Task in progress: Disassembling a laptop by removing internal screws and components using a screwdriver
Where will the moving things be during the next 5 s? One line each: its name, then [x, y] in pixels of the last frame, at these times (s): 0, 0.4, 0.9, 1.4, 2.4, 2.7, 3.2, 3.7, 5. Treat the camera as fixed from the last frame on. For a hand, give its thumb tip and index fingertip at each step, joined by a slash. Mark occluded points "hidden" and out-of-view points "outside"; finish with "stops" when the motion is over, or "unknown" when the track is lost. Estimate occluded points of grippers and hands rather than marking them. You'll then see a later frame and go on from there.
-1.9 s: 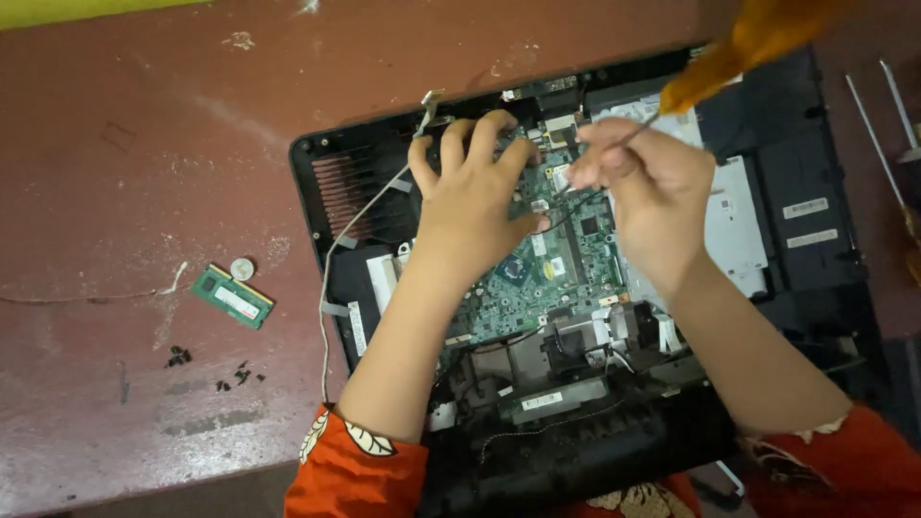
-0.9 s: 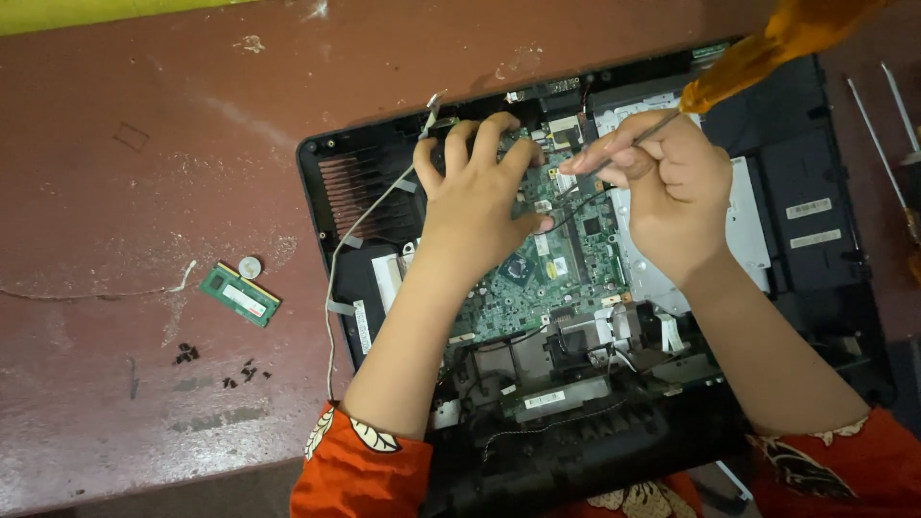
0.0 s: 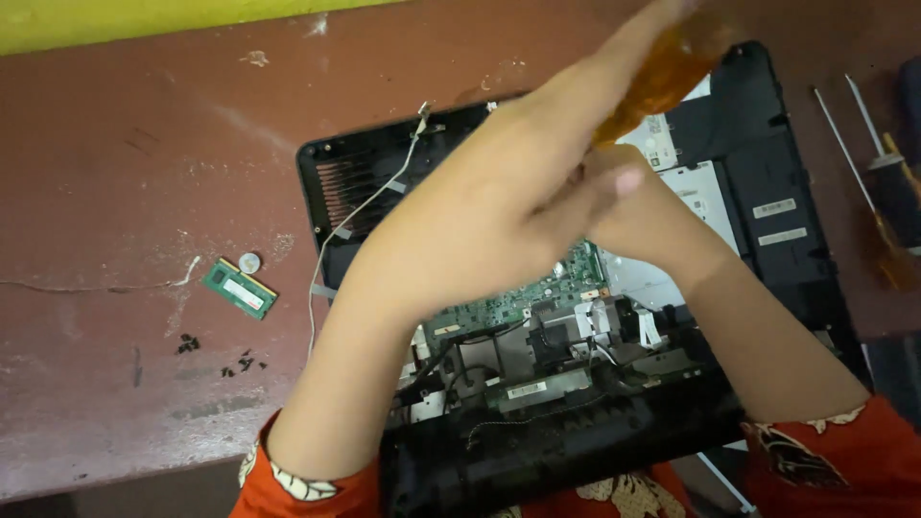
long screwdriver with orange handle: [597, 140] [577, 145] [613, 149] [644, 85] [666, 140] [698, 140] [708, 136] [710, 139] [731, 89]
left hand: [610, 186]/[660, 2] [697, 117]/[580, 122] [384, 147]/[351, 109] [416, 153]/[400, 125] [431, 162]/[409, 125] [439, 160]/[417, 125] [443, 154]/[424, 122] [439, 155]/[420, 126] [443, 160]/[424, 131]
right hand: [564, 195]/[552, 169] [566, 184]/[559, 171] [567, 183]/[551, 150] [582, 135]/[586, 128] [613, 162]/[635, 101] [610, 153]/[623, 146] [607, 163]/[614, 142] [601, 186]/[615, 122] [600, 169]/[604, 154]

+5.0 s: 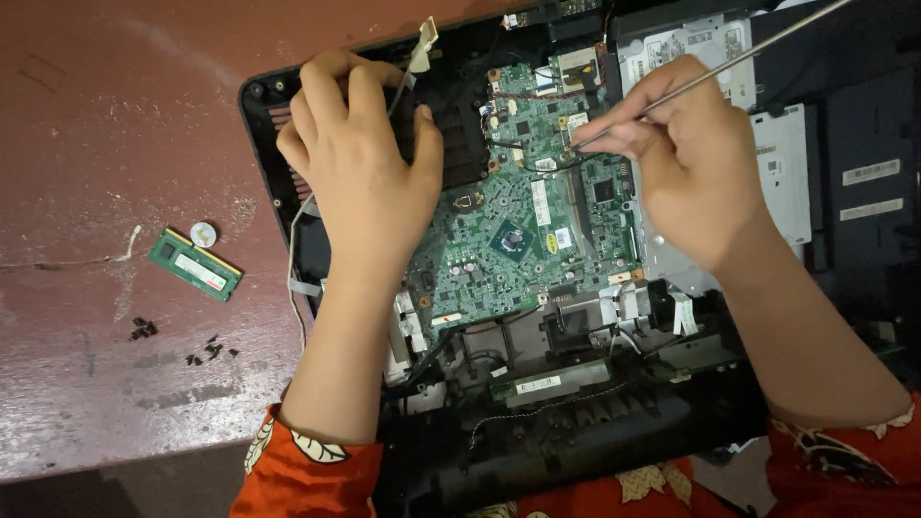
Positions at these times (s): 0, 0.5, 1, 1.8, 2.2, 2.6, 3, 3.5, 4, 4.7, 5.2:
long screwdriver with orange handle: [835, 7] outside [696, 23] [179, 181] [195, 199] [194, 200] [153, 176] [140, 176] [174, 128] [190, 165] [163, 171]
tiny black screw: hidden [572, 141] [403, 223] [216, 358] hidden hidden hidden hidden hidden hidden hidden
left hand: [424, 117]/[395, 80] [419, 120]/[389, 80] [393, 130]/[349, 97] [398, 131]/[384, 115] [395, 129]/[374, 102] [395, 130]/[371, 105] [401, 113]/[375, 91] [409, 112]/[376, 87] [638, 411]/[634, 400] [531, 511]/[547, 471] [534, 493]/[545, 459]
right hand: [628, 123]/[637, 106] [635, 109]/[656, 89] [475, 176]/[491, 149] [249, 307]/[223, 313] [257, 314]/[235, 313] [258, 314]/[242, 318] [260, 312]/[220, 311] [271, 319]/[228, 318] [289, 297]/[243, 276] [305, 304]/[269, 299] [288, 331]/[258, 316]

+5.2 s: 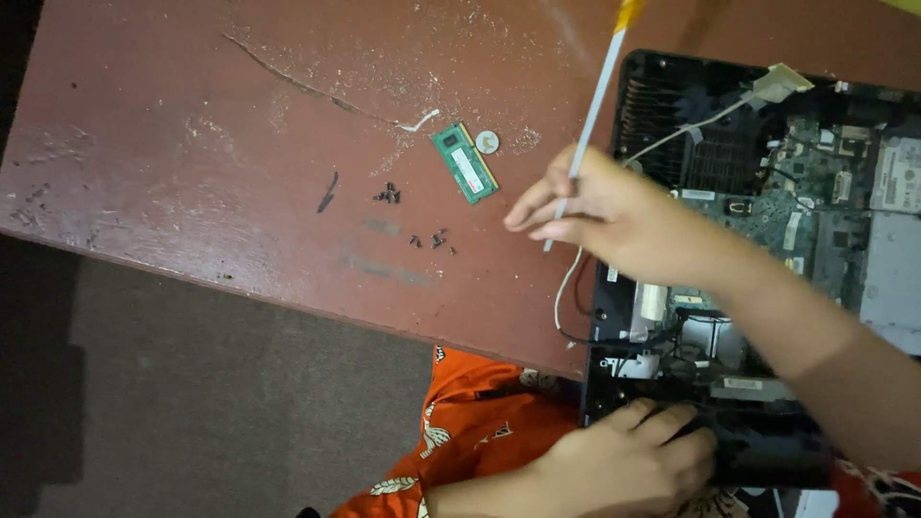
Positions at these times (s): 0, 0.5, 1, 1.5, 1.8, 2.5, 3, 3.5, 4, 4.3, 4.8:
long screwdriver with orange handle: [619, 35] outside outside outside outside [879, 252] [868, 272] outside outside [895, 462] [898, 450]
small wireless card with white label: [842, 186] [842, 186] [842, 186] [857, 194] [890, 191] [497, 100] [511, 90] stops
left hand: [693, 474]/[701, 450] [640, 474]/[646, 451] [777, 370]/[791, 362] [842, 222]/[875, 173] [874, 215]/[908, 168] [488, 137]/[468, 99] [518, 184]/[478, 111] [636, 373]/[642, 318] [662, 455]/[674, 385] [654, 428]/[668, 386] [655, 428]/[658, 385]
right hand: [556, 229]/[564, 201] outside outside outside outside [900, 259]/[867, 247] [862, 294]/[860, 260] [906, 313]/[881, 315] [788, 423]/[781, 420] [739, 411]/[755, 394] [736, 408]/[746, 394]

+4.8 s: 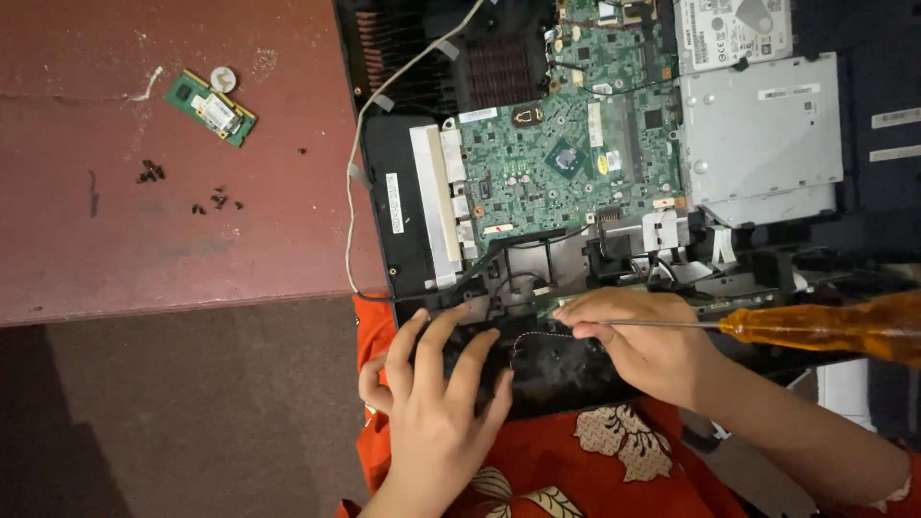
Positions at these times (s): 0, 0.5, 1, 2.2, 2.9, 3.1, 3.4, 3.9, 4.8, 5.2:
long screwdriver with orange handle: [719, 325] [665, 275] [579, 275] [555, 356] [559, 354] [586, 305] [553, 324] [602, 263] [657, 265] [759, 240]
opened black laptop chassis: [651, 176] [658, 176] [644, 217] stops
left hand: [505, 370]/[490, 333] [472, 345]/[443, 307] [582, 379]/[583, 294] [651, 501]/[604, 350] [626, 417]/[544, 367] [624, 438]/[528, 289] [597, 386]/[589, 354] [521, 349]/[503, 324] [481, 360]/[478, 342] [508, 368]/[479, 346]
right hand: [582, 326]/[573, 314] [580, 297]/[546, 296] [570, 301]/[558, 295] [604, 364]/[584, 309] [545, 345]/[524, 291] [546, 344]/[537, 294] [569, 328]/[542, 321] [569, 302]/[541, 299] [573, 303]/[555, 282] [605, 308]/[610, 269]

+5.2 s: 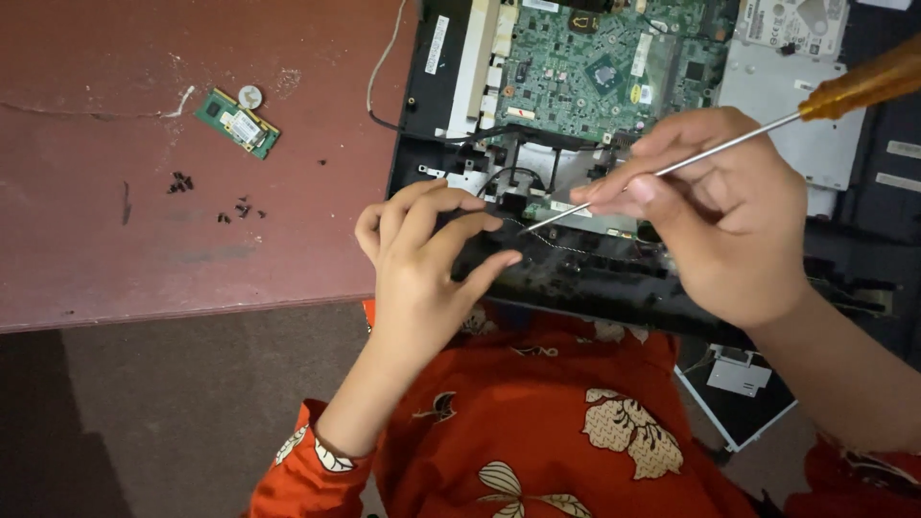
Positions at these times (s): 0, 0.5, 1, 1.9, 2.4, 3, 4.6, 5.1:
long screwdriver with orange handle: [800, 115] [739, 90] [675, 98] [729, 107] [808, 128] [903, 224] [767, 253] [729, 220]
tiny black screw: [522, 233] [472, 244] hidden hidden [329, 156] stops
left hand: [517, 258]/[497, 224] [476, 250]/[463, 243] [317, 217]/[308, 216] [349, 224]/[341, 203] [507, 324]/[515, 300] [549, 328]/[563, 306] [869, 378]/[914, 155] [665, 195]/[682, 128]
right hand: [632, 187]/[648, 142] [612, 171]/[621, 126] [564, 175]/[568, 139] [625, 166]/[628, 137] [714, 159]/[730, 137] [766, 229]/[742, 224] [657, 270]/[648, 240] [696, 240]/[664, 211]

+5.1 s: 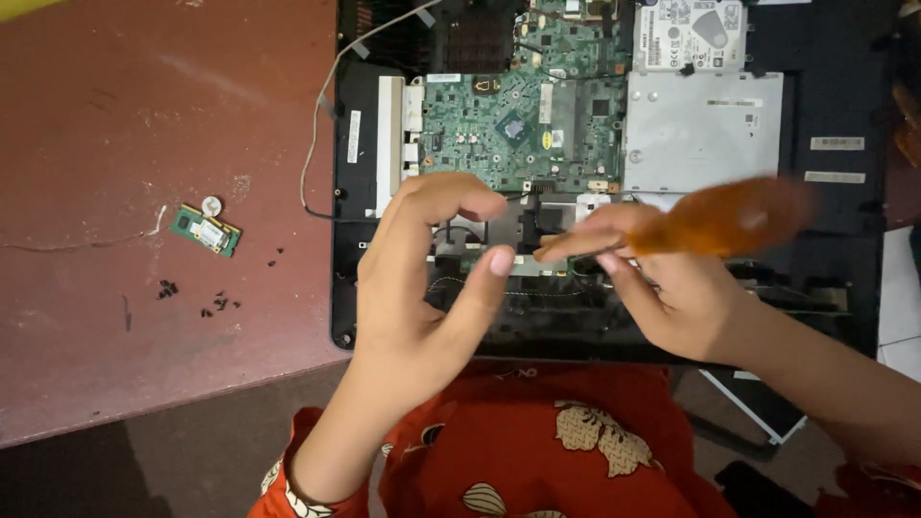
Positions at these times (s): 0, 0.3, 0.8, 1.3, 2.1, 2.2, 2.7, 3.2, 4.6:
long screwdriver with orange handle: [627, 242] [641, 246] [652, 240] [643, 231] [737, 192] [716, 184] [707, 199] [690, 178] [716, 202]
left hand: [505, 259]/[492, 206] [493, 255]/[482, 205] [494, 259]/[484, 213] [496, 265]/[492, 224] [518, 295]/[524, 257] [531, 307]/[533, 259] [551, 328]/[538, 268] stops
right hand: [606, 266]/[566, 248] [598, 263]/[576, 232] [596, 273]/[600, 238] [603, 269]/[597, 230] [645, 237]/[627, 221] [638, 240]/[618, 221] [631, 244]/[611, 230] [623, 234]/[601, 220] [617, 244]/[601, 229]

